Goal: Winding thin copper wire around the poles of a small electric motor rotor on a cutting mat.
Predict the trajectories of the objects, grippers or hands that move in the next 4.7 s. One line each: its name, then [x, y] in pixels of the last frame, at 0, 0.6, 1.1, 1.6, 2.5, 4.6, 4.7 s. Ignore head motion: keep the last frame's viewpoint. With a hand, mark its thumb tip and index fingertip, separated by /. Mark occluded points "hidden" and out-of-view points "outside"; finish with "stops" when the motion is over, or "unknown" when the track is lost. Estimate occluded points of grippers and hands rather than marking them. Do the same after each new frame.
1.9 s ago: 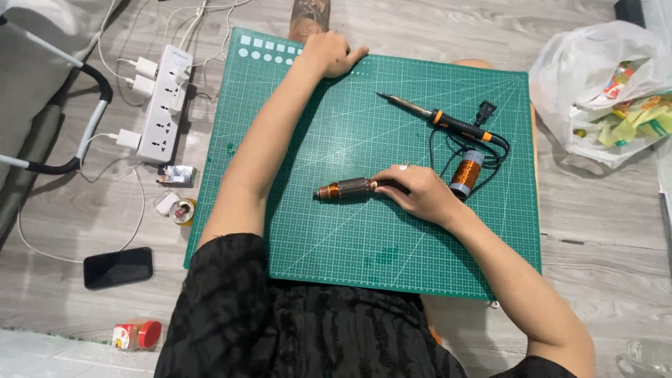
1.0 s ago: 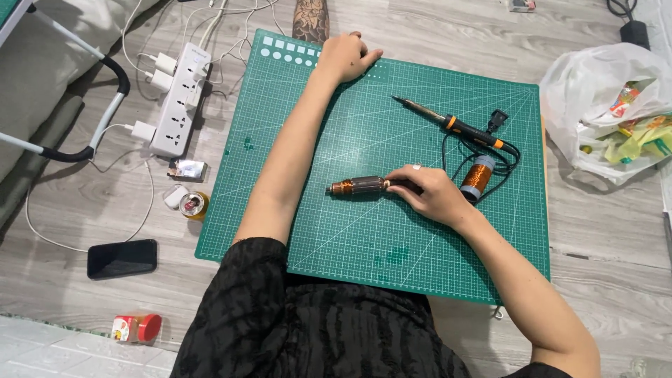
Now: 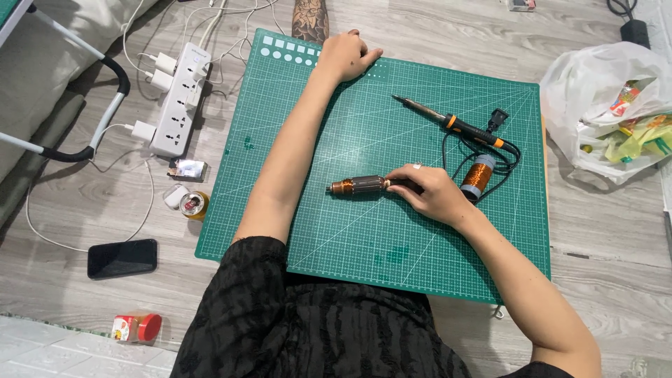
left hand: [379, 49]/[355, 66] [379, 48]/[354, 65] [379, 48]/[355, 66] [378, 47]/[355, 64] [389, 197]/[394, 170] [382, 193]/[392, 168] [383, 192]/[392, 168]

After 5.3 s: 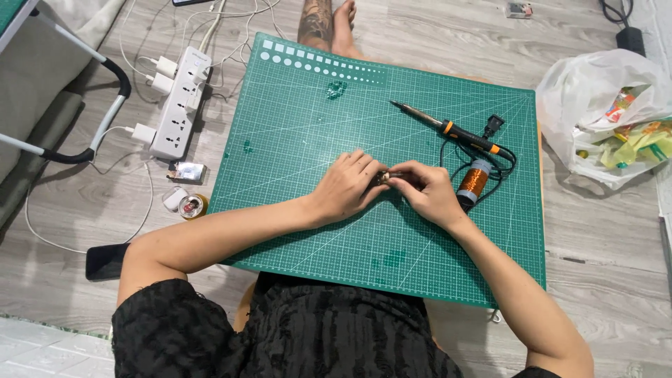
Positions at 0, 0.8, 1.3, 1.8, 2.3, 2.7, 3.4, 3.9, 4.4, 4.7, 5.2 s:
small motor rotor with copper windings: [378, 180] [380, 179] [380, 176] [385, 170] [385, 173] [385, 171] [380, 165] [376, 160] [370, 155] [367, 150] [375, 156]
left hand: [387, 184]/[384, 170] [389, 188]/[389, 173] [389, 187]/[388, 162] [388, 176]/[400, 162] [388, 183]/[399, 160] [390, 180]/[402, 157] [384, 176]/[391, 154] [382, 169]/[390, 152] [379, 161]/[382, 143] [378, 155]/[382, 134] [386, 164]/[390, 144]
right hand: [391, 181]/[388, 171] [394, 178]/[387, 165] [396, 176]/[391, 165] [399, 173]/[393, 159] [401, 172]/[396, 163] [403, 173]/[393, 154] [403, 171]/[398, 155] [428, 155]/[424, 152] [393, 187]/[387, 185] [395, 182]/[387, 178] [409, 168]/[399, 164]

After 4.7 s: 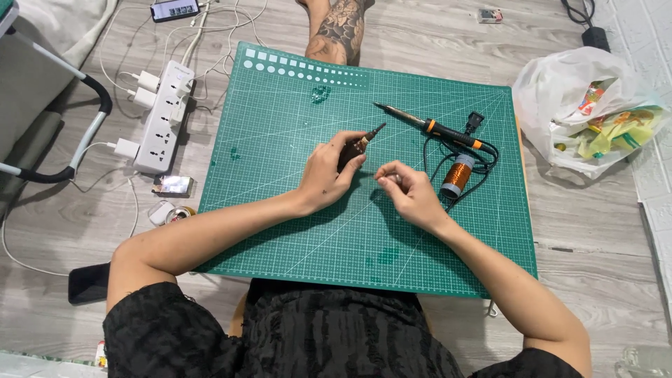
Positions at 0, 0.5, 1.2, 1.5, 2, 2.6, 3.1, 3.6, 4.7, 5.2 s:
small motor rotor with copper windings: [352, 151] [361, 156] [370, 170] [368, 168] [369, 170] [368, 166] [366, 164] [364, 162] [361, 158] [366, 162]
left hand: [364, 155]/[366, 135] [372, 163]/[374, 144] [373, 174]/[383, 161] [372, 172]/[381, 160] [370, 176]/[380, 158] [374, 174]/[379, 155] [374, 172]/[376, 152] [372, 168]/[376, 149] [368, 164]/[372, 149] [369, 168]/[374, 156]
right hand: [382, 181]/[374, 177] [394, 167]/[384, 163] [378, 179]/[382, 172] [384, 178]/[383, 171] [387, 179]/[381, 170] [385, 178]/[382, 168] [387, 177]/[383, 171] [437, 148]/[429, 138] [439, 161]/[436, 144] [395, 170]/[393, 168]

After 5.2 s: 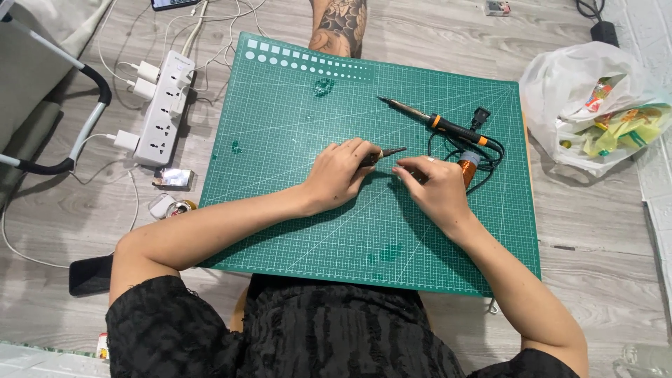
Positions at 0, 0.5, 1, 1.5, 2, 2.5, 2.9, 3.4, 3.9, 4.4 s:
small motor rotor with copper windings: [370, 159] [370, 158] [359, 144] [350, 147] [351, 148] [348, 143] [342, 138] [335, 135] [325, 132] [354, 153]
left hand: [373, 164]/[378, 153] [373, 164]/[378, 152] [367, 151]/[368, 133] [382, 173]/[368, 147] [374, 156]/[371, 150] [371, 146]/[367, 145] [362, 138]/[358, 138] [354, 135]/[351, 136] [344, 131]/[341, 131] [370, 156]/[367, 154]
right hand: [399, 167]/[398, 164] [452, 144]/[440, 138] [452, 140]/[446, 123] [407, 170]/[396, 160] [437, 142]/[423, 141] [465, 145]/[450, 140] [477, 143]/[466, 139] [489, 144]/[485, 142] [490, 149]/[487, 146] [435, 162]/[420, 138]

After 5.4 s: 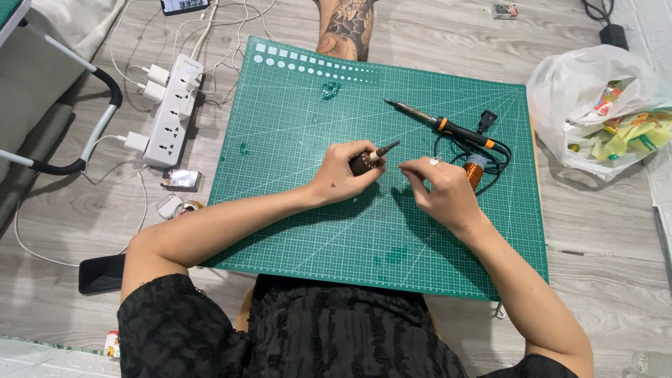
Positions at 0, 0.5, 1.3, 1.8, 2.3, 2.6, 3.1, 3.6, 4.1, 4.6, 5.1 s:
small motor rotor with copper windings: [364, 162] [359, 155] [363, 159] [368, 170] [369, 174] [369, 176] [372, 180] [370, 179] [368, 185] [372, 184] [361, 168]
left hand: [382, 167]/[383, 162] [378, 160]/[380, 153] [381, 167]/[383, 157] [383, 181]/[387, 155] [388, 183]/[387, 165] [389, 187]/[388, 169] [390, 191]/[388, 175] [386, 183]/[385, 175] [382, 189]/[382, 179] [384, 186]/[381, 170] [377, 166]/[378, 159]
right hand: [406, 169]/[400, 168] [411, 171]/[406, 169] [403, 167]/[401, 169] [400, 179]/[392, 189] [402, 186]/[398, 198] [403, 186]/[401, 197] [406, 181]/[405, 192] [406, 180]/[402, 189] [396, 179]/[390, 186] [391, 185]/[386, 184] [398, 181]/[379, 170]

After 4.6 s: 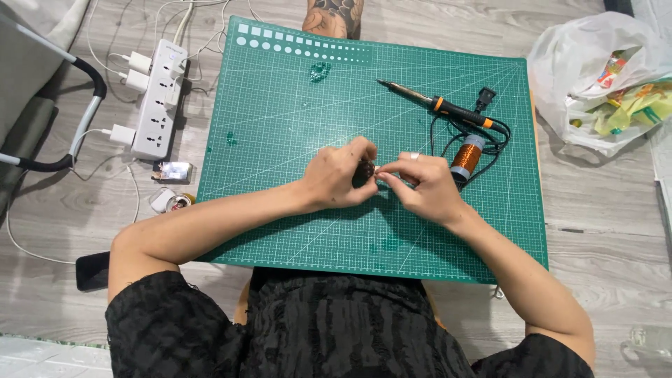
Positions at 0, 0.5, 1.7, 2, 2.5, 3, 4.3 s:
small motor rotor with copper windings: [364, 172] [353, 156] [353, 157] [352, 161] [362, 174] [352, 157] [355, 158]
left hand: [377, 174]/[373, 157] [369, 153]/[370, 146] [357, 137]/[364, 145] [360, 142]/[361, 146] [370, 167]/[374, 161] [360, 141]/[363, 144] [368, 158]/[370, 150]
right hand: [384, 173]/[379, 172] [391, 168]/[371, 157] [386, 164]/[369, 156] [386, 163]/[368, 158] [388, 168]/[380, 165] [387, 165]/[376, 158] [401, 156]/[389, 150]

